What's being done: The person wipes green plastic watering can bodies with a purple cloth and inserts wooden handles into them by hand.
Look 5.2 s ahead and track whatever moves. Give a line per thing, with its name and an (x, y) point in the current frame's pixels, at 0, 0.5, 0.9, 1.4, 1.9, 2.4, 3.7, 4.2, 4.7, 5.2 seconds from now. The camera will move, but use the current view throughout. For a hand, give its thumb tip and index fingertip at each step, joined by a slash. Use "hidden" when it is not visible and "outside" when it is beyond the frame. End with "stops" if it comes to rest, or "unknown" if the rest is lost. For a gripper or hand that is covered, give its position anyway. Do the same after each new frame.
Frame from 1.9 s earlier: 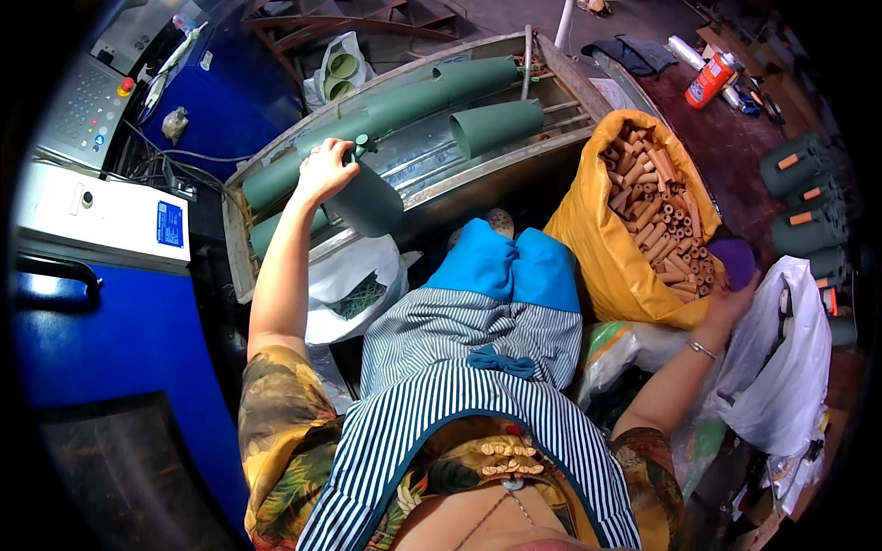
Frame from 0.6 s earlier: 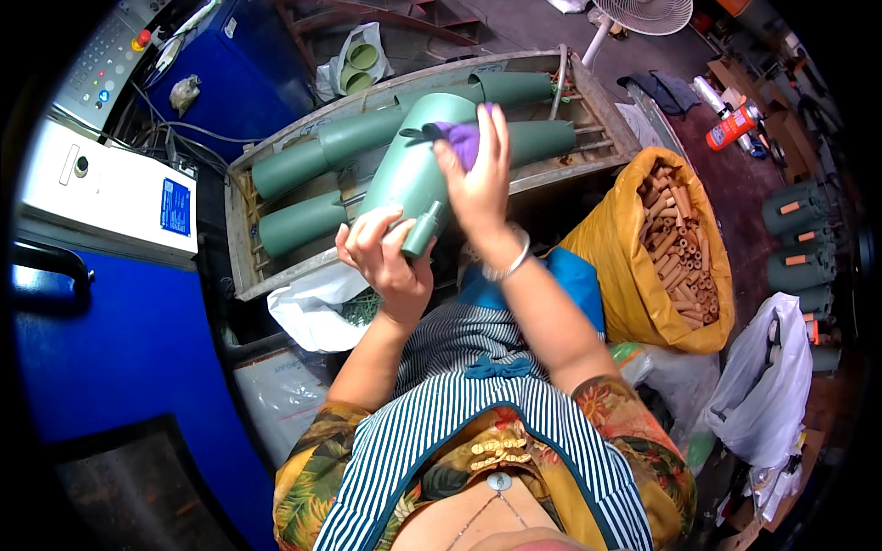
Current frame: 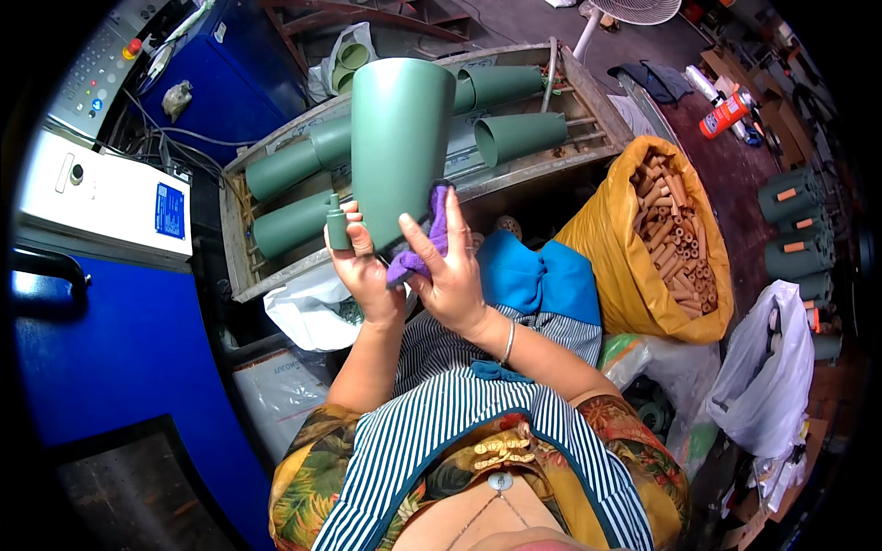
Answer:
green plastic can body: (400, 145) (440, 192) (499, 266) (605, 326) (589, 312) (583, 313) (592, 353) (586, 349) (594, 352) (587, 342)
purple cloth: (425, 241) (495, 232) (593, 257) (667, 281) (708, 296) (704, 302) stops
wooden handle: hidden hidden hidden hidden hidden (693, 270) (568, 331) (557, 332) (568, 320) (553, 252)
green ring-shaped base cap: hidden hidden hidden hidden hidden hidden hidden (643, 445) (648, 360) (654, 375)
left hand: (358, 224)/(362, 215) (384, 246)/(409, 237) (416, 250)/(434, 254) (545, 278)/(544, 251) (542, 292)/(535, 268) (540, 298)/(536, 279) (551, 310)/(544, 314) (549, 344)/(538, 316) (554, 326)/(542, 302) (535, 246)/(526, 258)
right hand: (406, 258)/(415, 204) (497, 198)/(466, 189) (573, 209)/(528, 184) (618, 343)/(610, 314) (697, 297)/(701, 287) (676, 272)/(682, 266) (658, 364)/(656, 364) (636, 419)/(645, 410) (647, 377)/(662, 353) (630, 427)/(651, 376)

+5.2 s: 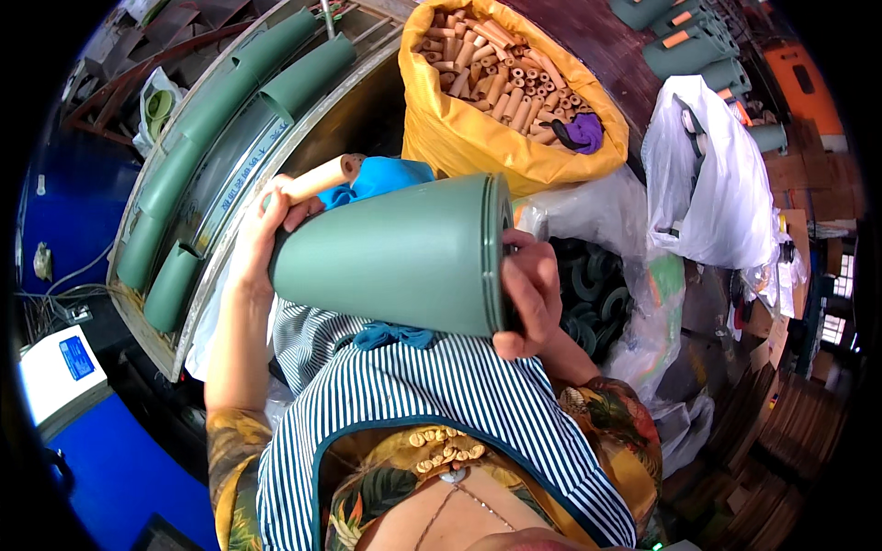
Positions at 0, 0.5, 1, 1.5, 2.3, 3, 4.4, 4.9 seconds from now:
green plastic can body: (386, 256) (395, 189) (401, 218) (409, 205) (295, 160) (326, 147) (323, 135) (293, 140)
wooden handle: (320, 178) (409, 254) (333, 230) (428, 267) (272, 209) (295, 196) (291, 205) (273, 209)
green ring-shaped base cap: (499, 253) (500, 175) (512, 196) (492, 205) hidden hidden hidden hidden
green and white lid: hidden hidden hidden hidden hidden (688, 164) (407, 150) (374, 132)
left hand: (284, 188)/(300, 202) (356, 271)/(337, 249) (317, 262)/(280, 230) (370, 287)/(367, 273) (290, 229)/(286, 216) (311, 217)/(309, 200) (329, 193)/(339, 192) (311, 184)/(322, 182)
right hand: (499, 337)/(494, 256) (508, 156)/(477, 151) (532, 205)/(510, 161) (479, 174)/(455, 176) (689, 130)/(704, 138) (732, 146)/(731, 138) (427, 192)/(420, 98) (399, 167)/(379, 172)

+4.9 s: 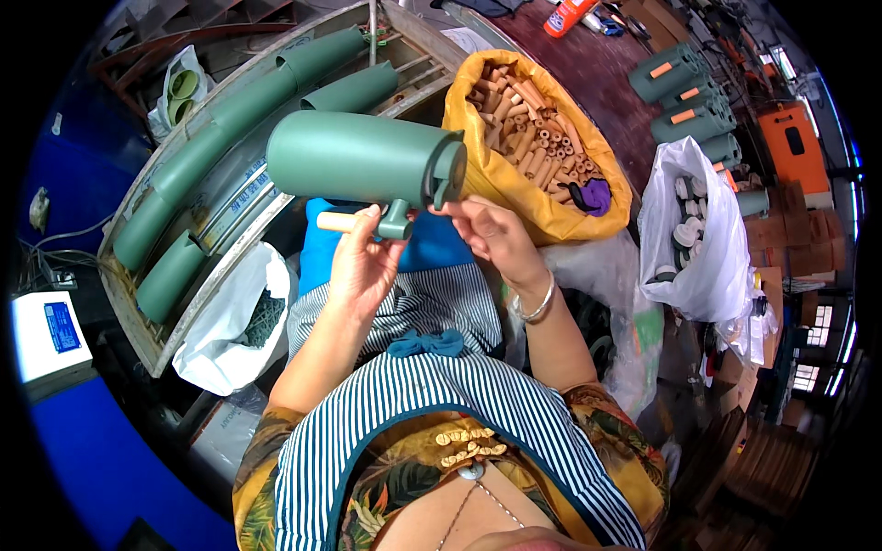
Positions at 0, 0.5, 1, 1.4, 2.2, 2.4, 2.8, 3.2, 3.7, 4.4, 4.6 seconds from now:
green plastic can body: (361, 160) (366, 152) (448, 120) (677, 105) (677, 97) stops
wooden handle: (339, 222) (337, 219) (436, 207) (669, 145) (694, 116) stops
green and white lid: (449, 174) (459, 178) (657, 126) (728, 119) (703, 80) stops
white plastic bag of lids: (693, 231) (693, 231) (693, 231) (693, 231) (693, 231) (696, 241) (690, 236) (680, 239) (686, 254) (666, 242) (683, 242)
left hand: (372, 206)/(380, 206) (377, 212)/(379, 213) (466, 212)/(460, 200) (507, 205)/(510, 197) (496, 262)/(501, 257) (514, 269)/(518, 266) (569, 224)/(575, 220) (660, 206)/(658, 169) (691, 222)/(704, 210) (654, 192)/(649, 163) (668, 179)/(666, 170)
right hand: (474, 211)/(442, 210) (446, 232)/(472, 184) (507, 221)/(479, 209) (690, 133)/(684, 140) (679, 223)/(698, 211) (710, 265)/(735, 258) (741, 235)/(738, 234) (740, 244)/(735, 236) (732, 242)/(724, 238) (715, 195)/(707, 203) (758, 215)/(746, 213)

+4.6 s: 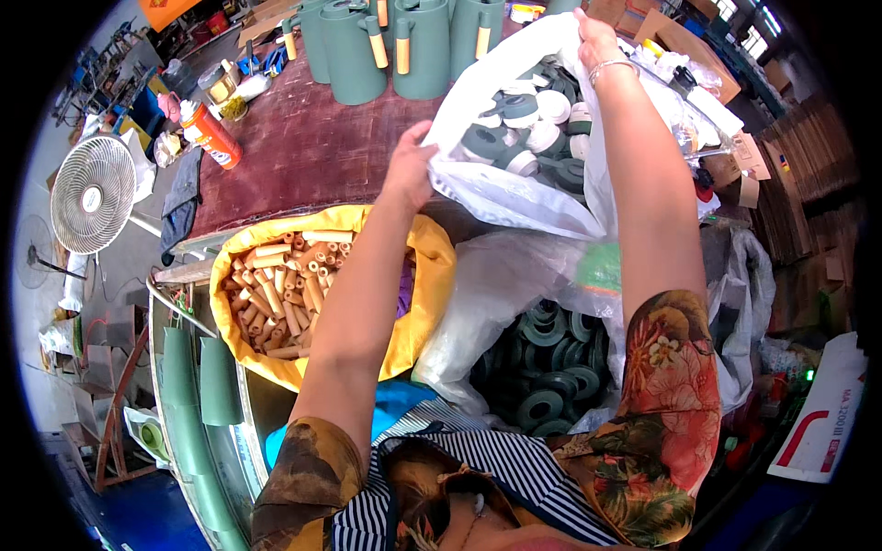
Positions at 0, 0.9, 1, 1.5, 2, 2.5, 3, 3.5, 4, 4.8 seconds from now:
white plastic bag of lids: (531, 131) (521, 145) (521, 146) (518, 126) (520, 135) (511, 128) (513, 136) (523, 134) (506, 141) (499, 143)
left hand: (423, 144)/(417, 131) (444, 184)/(446, 173) (441, 187)/(445, 179) (436, 183)/(450, 169) (469, 193)/(466, 211) (468, 205)/(466, 189) (459, 185)/(413, 183) (455, 201)/(442, 179) (427, 189)/(422, 180) (458, 200)/(416, 170)
right hand: (554, 14)/(544, 28) (555, 205)/(597, 190) (544, 214)/(578, 210) (596, 169)/(581, 165) (576, 185)/(599, 183) (620, 166)/(619, 155) (432, 132)/(406, 123) (452, 63)/(463, 57) (418, 141)/(406, 131) (517, 138)/(518, 100)

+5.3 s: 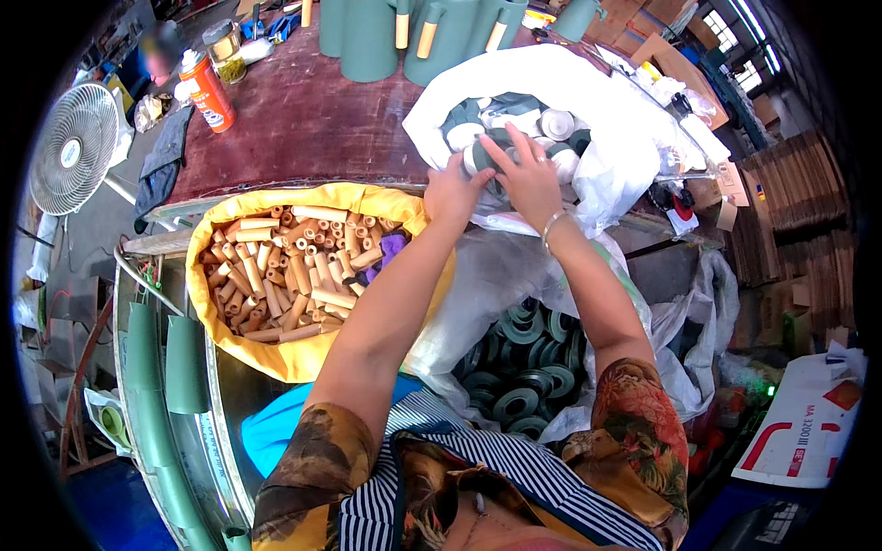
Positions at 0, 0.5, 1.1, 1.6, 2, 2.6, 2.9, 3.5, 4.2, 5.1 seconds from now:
white sack of green plastic scraps: hidden hidden outside outside outside outside (323, 533) (324, 515) (324, 537) (324, 537)
left hand: (490, 176)/(460, 155) (438, 231)/(429, 211) (250, 534)/(250, 540) outside outside outside outside outside outside outside
right hand: (500, 177)/(480, 144) (503, 160)/(480, 138) (330, 424)/(327, 419) (341, 391)/(337, 383) (364, 361)/(365, 360) (329, 546)/(308, 547) (309, 530)/(287, 526) (297, 519)/(277, 511) outside outside

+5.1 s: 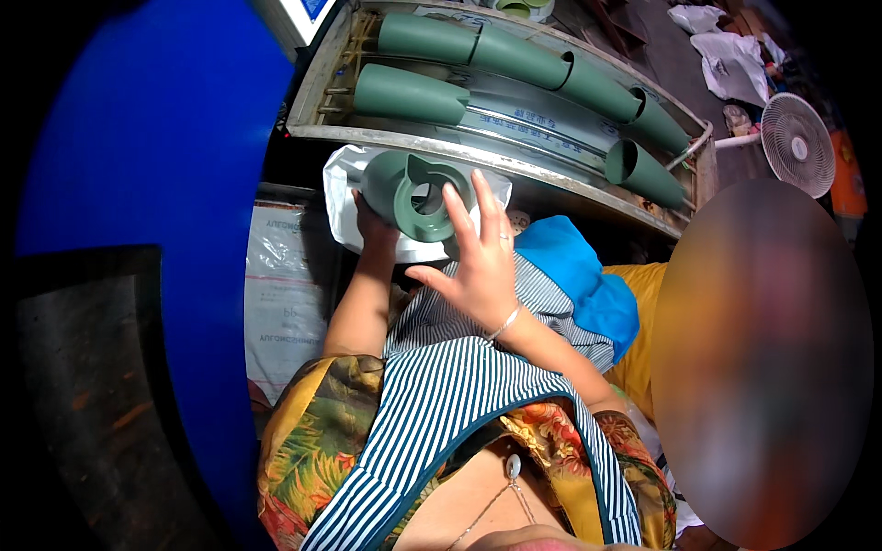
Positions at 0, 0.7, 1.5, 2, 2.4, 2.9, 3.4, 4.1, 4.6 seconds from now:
purple cloth: hidden hidden hidden hidden hidden (677, 377) (700, 379) (573, 122) (600, 111)
green plastic can body: (413, 194) (563, 127) (604, 154) stops
green plastic can body: (409, 95) (409, 95) (409, 95) (443, 105) (469, 111) (446, 129) (452, 128) (564, 132) (587, 71)
left hand: (354, 193)/(384, 172) (508, 111)/(506, 106) (430, 91)/(432, 81) (431, 71)/(415, 53) (486, 53)/(477, 40) (458, 62)/(447, 44) (472, 74)/(457, 55) (514, 129)/(523, 101) (544, 172)/(513, 137)
right hand: (416, 269)/(441, 194) (606, 278)/(630, 259) (601, 296)/(607, 285) (590, 307)/(596, 296) (621, 343)/(627, 333) (674, 376)/(684, 383) (720, 398)/(718, 401) (554, 152)/(568, 130) (528, 133)/(548, 88)

